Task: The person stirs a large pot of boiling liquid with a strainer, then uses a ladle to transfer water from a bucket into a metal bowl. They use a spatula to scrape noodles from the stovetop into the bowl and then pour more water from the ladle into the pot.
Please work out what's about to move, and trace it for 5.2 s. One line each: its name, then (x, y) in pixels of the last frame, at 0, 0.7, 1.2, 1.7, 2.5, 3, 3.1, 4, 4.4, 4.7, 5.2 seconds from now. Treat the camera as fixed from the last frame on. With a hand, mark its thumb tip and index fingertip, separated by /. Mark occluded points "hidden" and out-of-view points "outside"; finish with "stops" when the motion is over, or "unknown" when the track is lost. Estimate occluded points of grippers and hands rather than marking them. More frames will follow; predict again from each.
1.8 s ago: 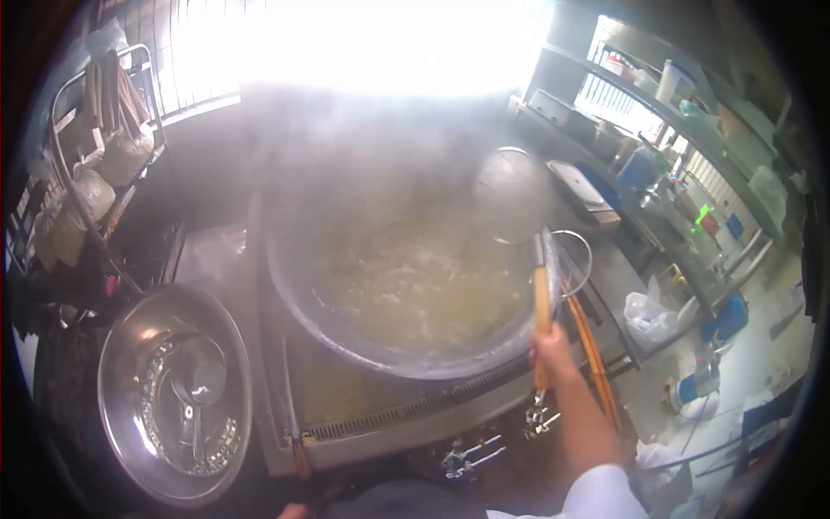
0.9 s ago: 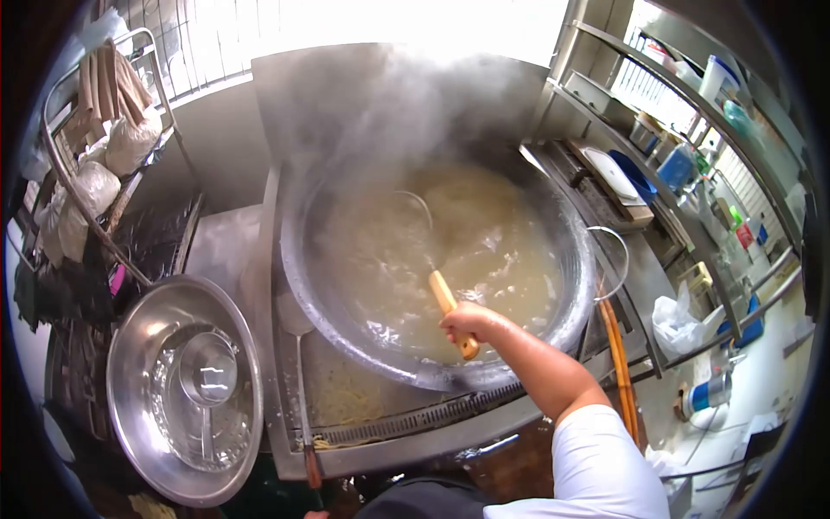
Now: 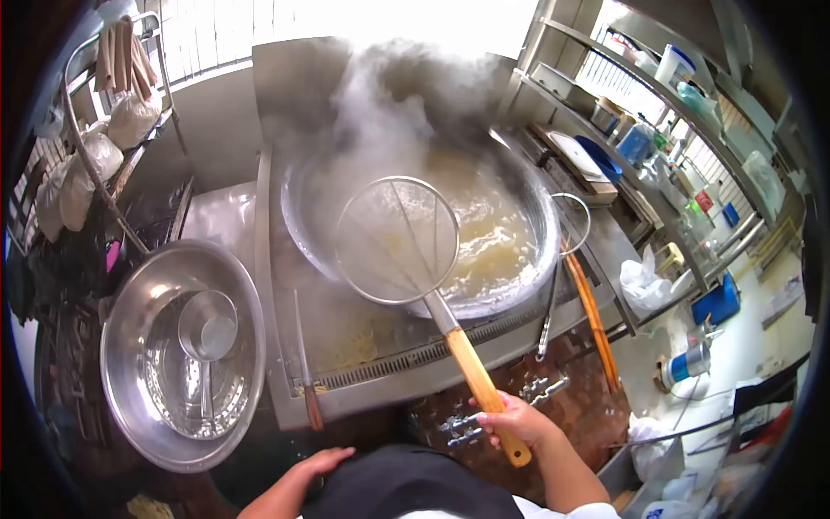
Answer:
wire mesh strainer with wooden handle: (409, 259) (360, 305) (358, 306) (383, 270) (409, 226) (420, 206) (402, 201) (408, 267) (361, 310) (376, 295) (461, 185)
left hand: (350, 449)/(350, 454) (485, 426)/(478, 425) (480, 418)/(474, 418) (373, 454)/(362, 450) unknown
right hand: (478, 416)/(475, 403) (472, 449)/(480, 428) (469, 438)/(475, 421) (479, 424)/(480, 418) unknown

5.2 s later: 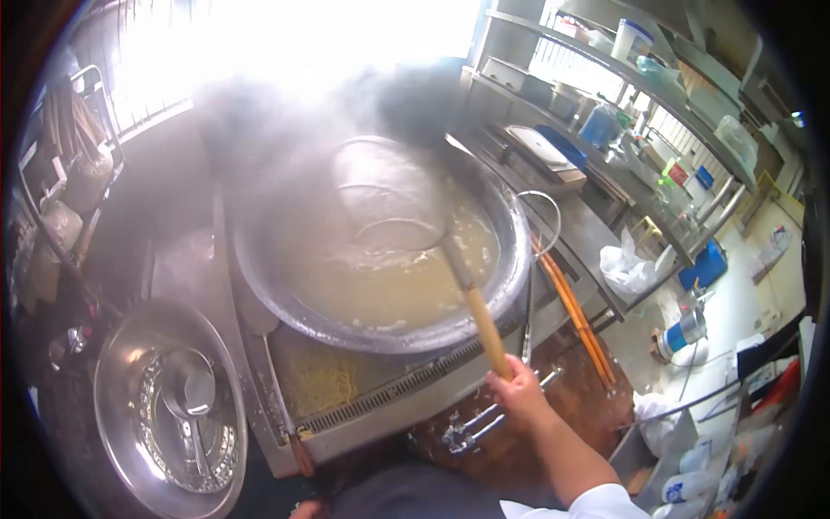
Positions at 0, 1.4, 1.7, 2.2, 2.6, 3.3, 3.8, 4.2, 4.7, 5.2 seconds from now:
wire mesh strainer with wooden handle: (409, 211) (312, 247) (333, 269) (488, 172) (411, 210) (339, 276) (348, 318) (348, 345) (355, 351) (374, 303)
left hand: (324, 496)/(328, 497) (314, 502)/(319, 505) (311, 506)/(317, 510) (320, 500)/(327, 505) (332, 505)/(340, 509) (320, 512)/(325, 517) (314, 502)/(318, 506) (312, 511)/(315, 514) outside (327, 514)/(327, 518)
right hand: (487, 371)/(490, 355) (370, 331)/(365, 330) (424, 355)/(405, 356) (514, 249)/(516, 246) (432, 266)/(431, 270) (409, 362)/(403, 359) (467, 471)/(465, 451) (479, 488)/(480, 474) (491, 478)/(491, 467) (495, 457)/(495, 448)

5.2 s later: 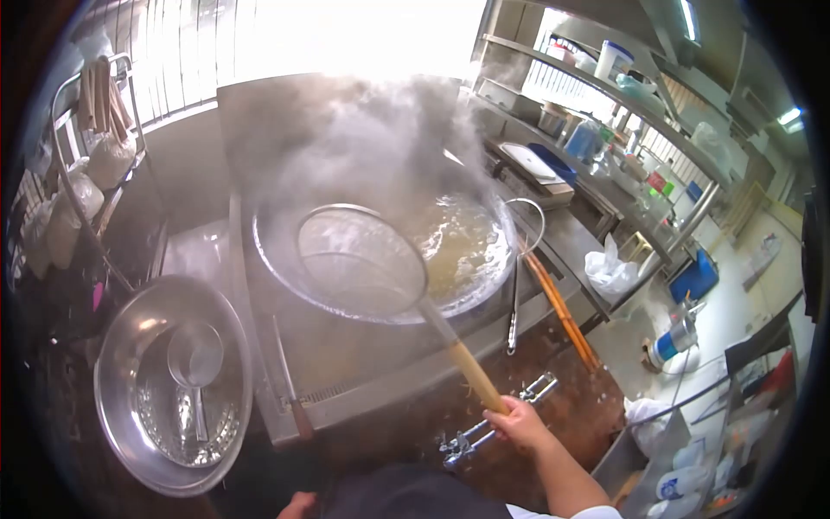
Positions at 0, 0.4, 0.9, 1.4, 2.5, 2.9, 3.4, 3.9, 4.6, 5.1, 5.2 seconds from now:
wire mesh strainer with wooden handle: (380, 270) (490, 182) (424, 221) (359, 243) (352, 337) (393, 272) (539, 216) (524, 240) stops
left hand: (320, 494)/(320, 499) (319, 493)/(321, 498) (339, 492)/(343, 497) (320, 496)/(324, 500) (311, 505)/(313, 510) (312, 503)/(315, 510) (350, 493)/(353, 494) (360, 509)/(360, 508) (290, 435)/(276, 435) (205, 410)/(208, 413) (206, 402)/(215, 405)
right hand: (485, 412)/(485, 406) (509, 272)/(513, 270) (431, 250)/(432, 254) (389, 292)/(390, 292) (468, 459)/(470, 442) (489, 428)/(491, 415) (530, 297)/(535, 297) (500, 310)/(510, 299) (517, 345)/(523, 331) (493, 464)/(498, 456) (478, 495)/(484, 487)

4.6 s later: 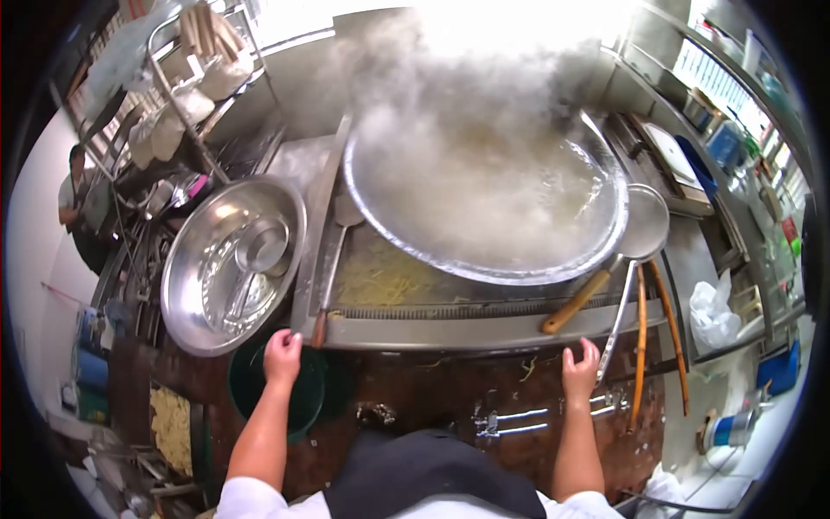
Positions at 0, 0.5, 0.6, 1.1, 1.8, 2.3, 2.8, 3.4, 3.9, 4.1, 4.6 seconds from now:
steel saucepan-shaped water ladle: (261, 247) (264, 247) (265, 247) (259, 207) (272, 149) (258, 180) (245, 223) (287, 202) (319, 260) (425, 377) (495, 431)
left hand: (297, 336)/(287, 332) (250, 293)/(254, 297) (253, 286)/(261, 292) (252, 245)/(252, 246) (258, 184)/(253, 184) (226, 229)/(227, 224) (209, 275)/(213, 266) (258, 256)/(256, 250) (262, 344)/(272, 326) (346, 424)/(353, 406) (422, 470)/(428, 455)
right hand: (569, 350)/(584, 338) (469, 462)/(481, 457) (435, 482)/(449, 478) (431, 513)/(441, 513) outside (409, 509)/(417, 511) (405, 490)/(419, 489) (403, 510)/(414, 511) (421, 477)/(422, 473) (477, 442)/(466, 438) (584, 481)/(577, 488)

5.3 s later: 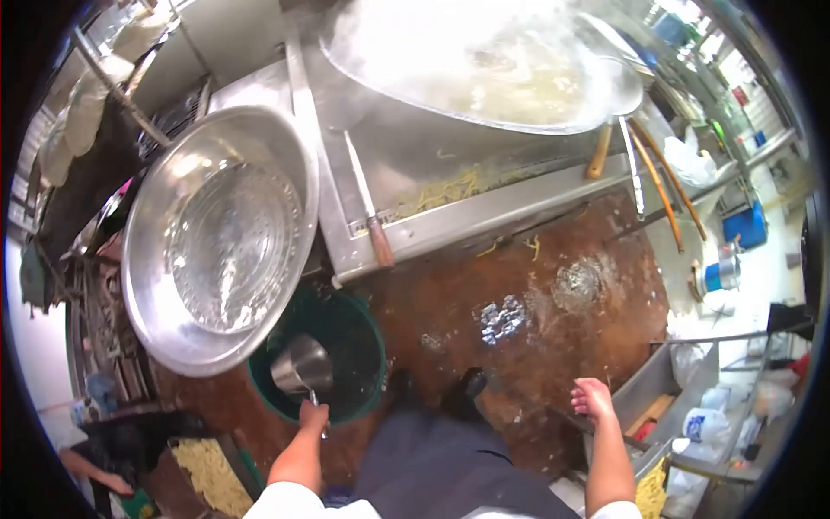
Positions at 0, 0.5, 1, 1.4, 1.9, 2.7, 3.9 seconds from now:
steel saucepan-shaped water ladle: (301, 366) (342, 352) (487, 340) (537, 263) (484, 197) (675, 91) (521, 303)
left hand: (326, 403)/(320, 404) (357, 401)/(354, 399) (486, 427)/(484, 422) (415, 250)/(383, 226) (392, 211)/(382, 192) (383, 223)/(355, 206) (544, 340)/(554, 355)
right hand: (581, 379)/(579, 382) (547, 390)/(547, 392) (487, 411)/(473, 411) (533, 348)/(529, 336) (514, 272)/(502, 270) (681, 123)/(679, 121) (544, 357)/(538, 349)

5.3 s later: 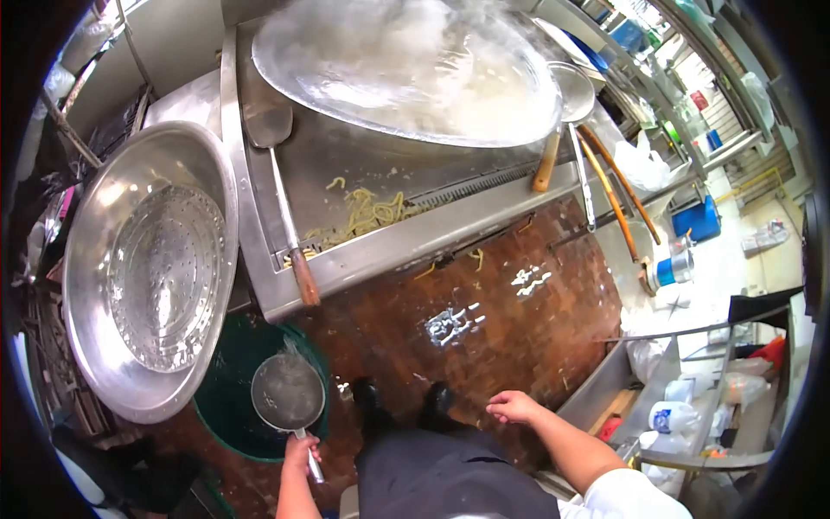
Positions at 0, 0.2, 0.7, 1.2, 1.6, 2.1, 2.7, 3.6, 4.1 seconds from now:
steel saucepan-shaped water ladle: (288, 393) (302, 394) (512, 252) (472, 22) outside (500, 14) (373, 423) (281, 387) (300, 411)
left hand: (317, 438)/(312, 436) (333, 449)/(328, 448) (529, 371)/(510, 357) (472, 64)/(462, 69) (400, 28)/(389, 22) (500, 90)/(482, 84) (379, 477)/(371, 472) (303, 429)/(297, 427) (334, 493)/(324, 480)
right hand: (488, 407)/(491, 403) (493, 398)/(494, 395) (558, 333)/(556, 336) (549, 372)/(547, 378) (544, 380)/(542, 384) (556, 368)/(554, 373) (515, 407)/(514, 407) (495, 443)/(498, 446) (483, 401)/(483, 402)

